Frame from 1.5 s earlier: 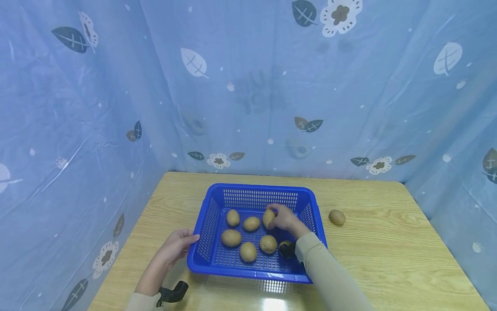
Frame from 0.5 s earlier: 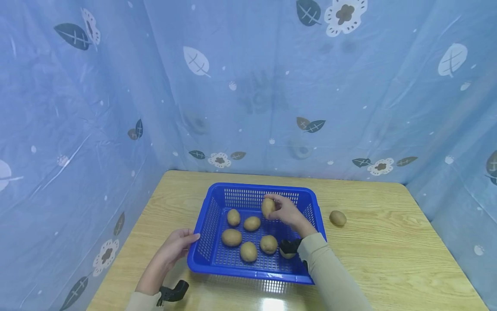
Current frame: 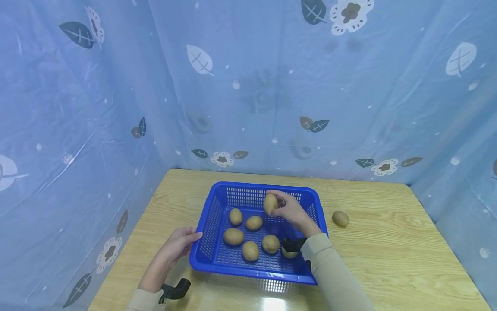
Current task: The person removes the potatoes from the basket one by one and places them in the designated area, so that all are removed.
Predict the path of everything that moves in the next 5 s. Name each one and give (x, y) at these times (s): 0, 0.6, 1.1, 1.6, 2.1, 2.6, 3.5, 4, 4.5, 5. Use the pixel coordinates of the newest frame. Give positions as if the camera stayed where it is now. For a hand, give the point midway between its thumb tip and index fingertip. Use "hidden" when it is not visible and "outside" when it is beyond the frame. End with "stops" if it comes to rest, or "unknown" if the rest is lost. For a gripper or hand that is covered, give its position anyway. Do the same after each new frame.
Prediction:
large oval potato: (270, 204) (273, 201) (277, 198) (283, 197) (293, 196) (305, 194) (343, 201) (353, 210) (360, 216) (362, 221)
right hand: (269, 204) (272, 200) (276, 197) (283, 195) (293, 195) (305, 191) (343, 196) (355, 205) (362, 209) (364, 217)

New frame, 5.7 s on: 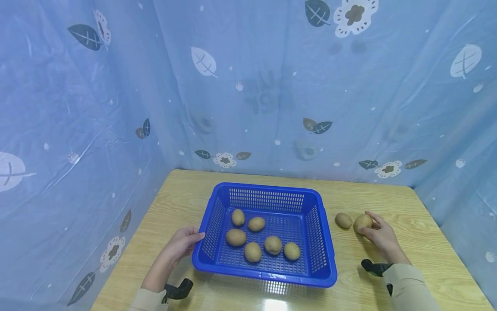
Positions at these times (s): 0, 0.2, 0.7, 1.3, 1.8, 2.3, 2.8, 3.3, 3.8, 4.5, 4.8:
right hand: (366, 221) (366, 220) (369, 220) (371, 219) (374, 220) (377, 219) (382, 217) (374, 204) (355, 196) (332, 198) (316, 200)

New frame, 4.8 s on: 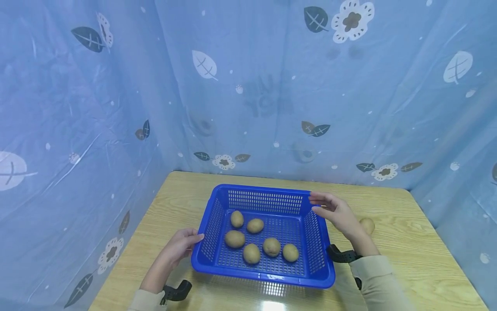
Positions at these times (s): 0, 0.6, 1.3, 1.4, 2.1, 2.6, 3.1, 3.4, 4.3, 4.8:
right hand: (314, 202) (290, 209) (281, 228) (282, 231) (285, 239) (288, 243) (291, 248) (291, 250) (291, 253) (290, 254)

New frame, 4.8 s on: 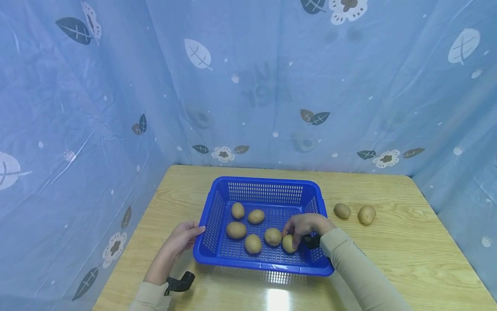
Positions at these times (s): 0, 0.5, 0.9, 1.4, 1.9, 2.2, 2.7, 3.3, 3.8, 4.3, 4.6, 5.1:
small yellowish potato: (290, 244) (289, 243) (288, 238) (289, 232) (286, 220) (285, 214) (284, 202) (291, 192) (295, 190) (303, 189) (312, 187) (341, 190)
right hand: (291, 245) (291, 246) (291, 242) (289, 236) (286, 222) (285, 214) (284, 202) (291, 191) (295, 189) (303, 187) (314, 185) (342, 188)

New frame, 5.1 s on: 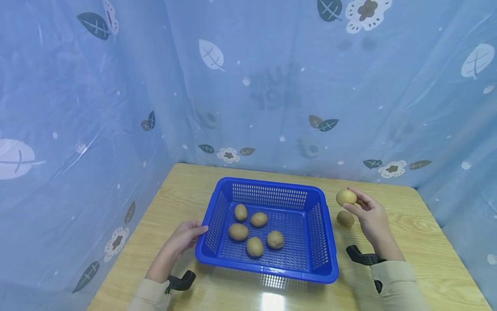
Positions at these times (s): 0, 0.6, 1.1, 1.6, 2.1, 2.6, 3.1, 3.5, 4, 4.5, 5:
small yellowish potato: (346, 198) (363, 208) (380, 216) (388, 223) (390, 224) (389, 228) stops
right hand: (348, 196) (366, 206) (383, 213) (392, 220) (394, 223) (393, 227) (395, 230) stops

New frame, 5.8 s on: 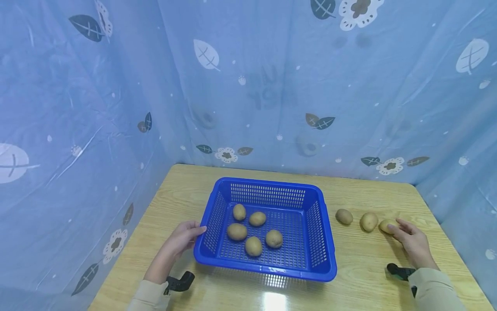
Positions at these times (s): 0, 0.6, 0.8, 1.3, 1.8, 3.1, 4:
right hand: (398, 224) (406, 224) (408, 221) (409, 222) (408, 218) (378, 194) (357, 190)

